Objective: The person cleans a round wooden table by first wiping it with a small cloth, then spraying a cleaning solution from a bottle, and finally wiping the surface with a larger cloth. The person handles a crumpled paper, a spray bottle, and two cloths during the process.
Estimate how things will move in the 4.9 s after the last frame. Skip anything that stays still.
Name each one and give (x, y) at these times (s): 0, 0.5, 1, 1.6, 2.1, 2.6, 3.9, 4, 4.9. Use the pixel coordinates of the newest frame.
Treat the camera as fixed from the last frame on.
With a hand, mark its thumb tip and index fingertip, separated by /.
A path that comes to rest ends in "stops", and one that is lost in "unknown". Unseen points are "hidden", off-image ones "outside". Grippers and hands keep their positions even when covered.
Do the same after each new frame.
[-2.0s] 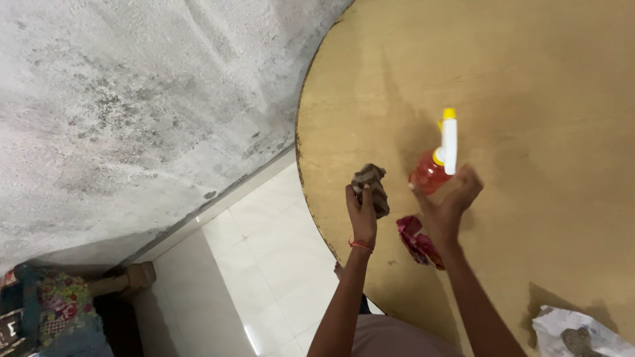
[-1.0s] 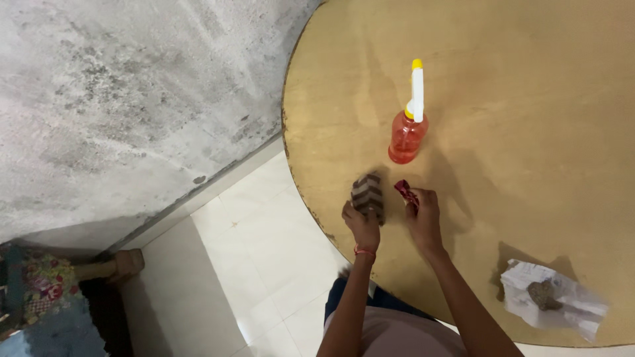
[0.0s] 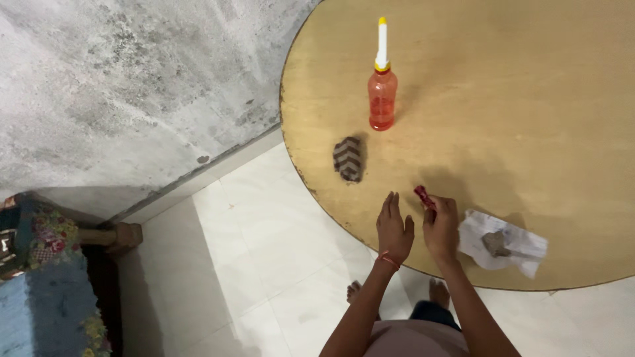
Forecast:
red patterned cloth: (425, 198) (487, 219) (460, 220) (457, 211) stops
red spray bottle with white and yellow nozzle: (382, 87) (382, 87) (382, 87) (382, 87) (382, 87) (382, 87) (342, 91) (340, 90) (342, 111)
left hand: (409, 218)/(395, 194) (452, 239)/(434, 217) (457, 254)/(448, 230) (414, 221)/(400, 200) (357, 192)/(347, 170) (344, 156)/(334, 133) (340, 92)/(339, 75) (340, 90)/(339, 72) (344, 92)/(334, 90)
right hand: (427, 206)/(428, 196) (485, 221)/(501, 211) (471, 240)/(471, 227) (418, 215)/(424, 194) (367, 192)/(376, 170) (353, 147)/(377, 126) (326, 58)/(330, 38) (323, 53)/(325, 36) (334, 65)/(340, 67)

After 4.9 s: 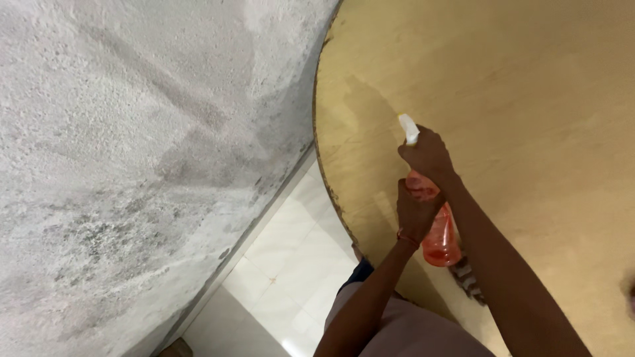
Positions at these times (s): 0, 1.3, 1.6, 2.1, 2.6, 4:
red spray bottle with white and yellow nozzle: (428, 198) (441, 190) (437, 192) (430, 195) (423, 208) (411, 186)
left hand: (446, 194)/(419, 184) (429, 136)/(438, 132) (424, 127)/(421, 135) (396, 168)/(422, 167) (393, 180)/(421, 181) (384, 104)/(387, 111)
right hand: (404, 146)/(410, 141) (434, 171)/(429, 153) (430, 174)/(426, 157) (417, 150)/(418, 141) (401, 159)/(402, 153) (396, 145)/(394, 131)

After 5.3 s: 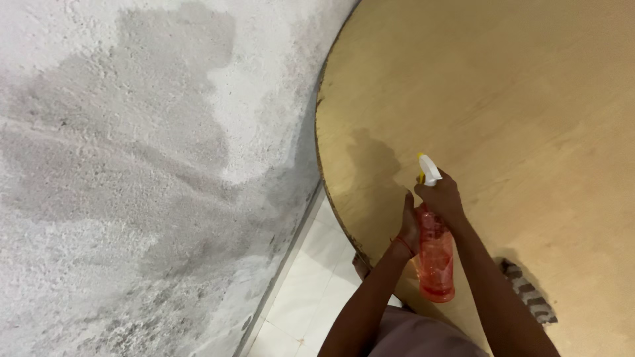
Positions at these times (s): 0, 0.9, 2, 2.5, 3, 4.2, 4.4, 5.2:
red spray bottle with white and yellow nozzle: (434, 232) (436, 230) (459, 238) (454, 251) (466, 273) (451, 279) (450, 286) (527, 276)
left hand: (407, 194)/(442, 196) (396, 166)/(420, 169) (441, 195)/(472, 215) (426, 212)/(457, 221) (426, 235)/(458, 235) (471, 277)/(438, 261) (467, 283)/(434, 269) (561, 281)/(519, 263)
right hand: (419, 186)/(422, 180) (420, 186)/(423, 175) (459, 191)/(464, 186) (434, 206)/(437, 195) (430, 235)/(429, 222) (418, 228)/(426, 217) (416, 235)/(423, 227) (508, 216)/(516, 214)

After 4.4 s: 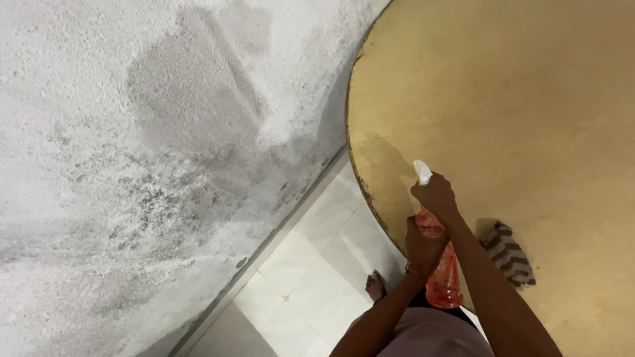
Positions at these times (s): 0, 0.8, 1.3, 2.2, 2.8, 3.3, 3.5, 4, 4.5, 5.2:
brown striped cloth: (509, 254) (509, 254) (509, 254) (509, 254) (509, 254) (509, 254) (509, 254) (501, 272) (460, 345) (515, 311)
red spray bottle with white and yellow nozzle: (435, 235) (507, 237) (494, 262) (492, 295) (576, 282) (607, 296) (612, 303) (634, 312) (627, 330) outside
left hand: (452, 228)/(425, 215) (537, 238)/(503, 223) (520, 254)/(488, 247) (516, 289)/(481, 278) (631, 294)/(570, 270) outside/(599, 285) outside/(595, 288) (516, 293)/(504, 277) (480, 340)/(460, 335) (536, 314)/(510, 299)
right hand: (416, 187)/(423, 184) (504, 183)/(511, 186) (461, 215)/(459, 207) (452, 245)/(450, 236) (558, 224)/(560, 225) (566, 243)/(564, 236) (571, 256)/(561, 247) (592, 275)/(578, 257) (567, 309)/(550, 300) (618, 299)/(611, 290)

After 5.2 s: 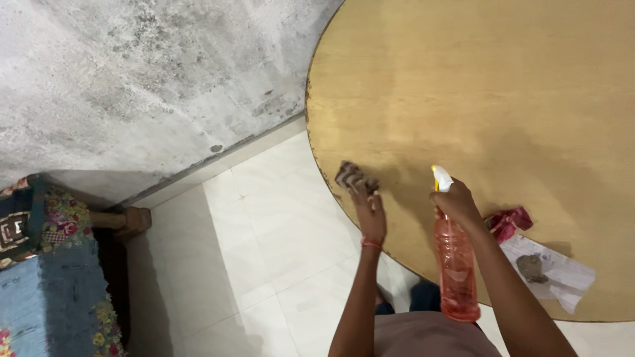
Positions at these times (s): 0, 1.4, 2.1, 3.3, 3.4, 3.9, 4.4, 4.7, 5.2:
brown striped cloth: (356, 179) (375, 198) stops
red spray bottle with white and yellow nozzle: (452, 244) (506, 279) (503, 321) (595, 276) (603, 274) outside (589, 303) (576, 310) (585, 317)
left hand: (376, 195)/(365, 183) (481, 255)/(507, 263) (472, 296)/(499, 303) (575, 243)/(589, 261) (585, 241)/(600, 258) outside (579, 265)/(603, 280) (572, 270)/(592, 287) (624, 327)/(588, 301)
right hand: (434, 196)/(435, 193) (474, 231)/(477, 233) (464, 267)/(463, 260) (579, 220)/(579, 223) (589, 218)/(588, 221) (633, 230)/(633, 236) (564, 245)/(566, 248) (573, 253)/(575, 259) (620, 274)/(624, 287)

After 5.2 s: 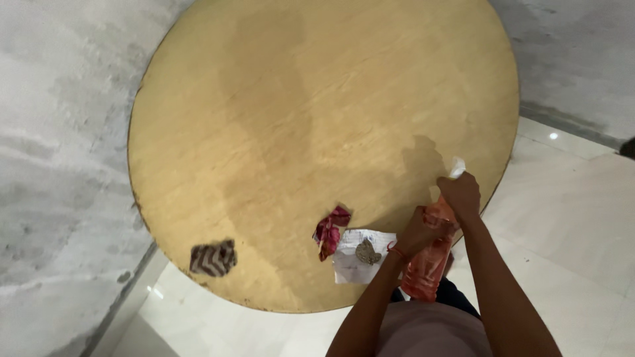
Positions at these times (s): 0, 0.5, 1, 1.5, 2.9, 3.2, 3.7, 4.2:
red spray bottle with white and yellow nozzle: (437, 230) (444, 223) (433, 210) (469, 184) (448, 113) (423, 116) (386, 135) (388, 152)
left hand: (455, 226)/(436, 212) (460, 230)/(448, 207) (449, 219)/(441, 195) (486, 197)/(471, 176) (468, 118)/(441, 107) (443, 116)/(418, 110) (406, 133)/(377, 131) (405, 154)/(383, 145)
right hand: (439, 180)/(451, 185) (454, 173)/(464, 178) (440, 159)/(448, 159) (484, 134)/(490, 139) (438, 69)/(441, 67) (406, 75)/(408, 73) (363, 101)/(362, 96) (371, 113)/(373, 107)

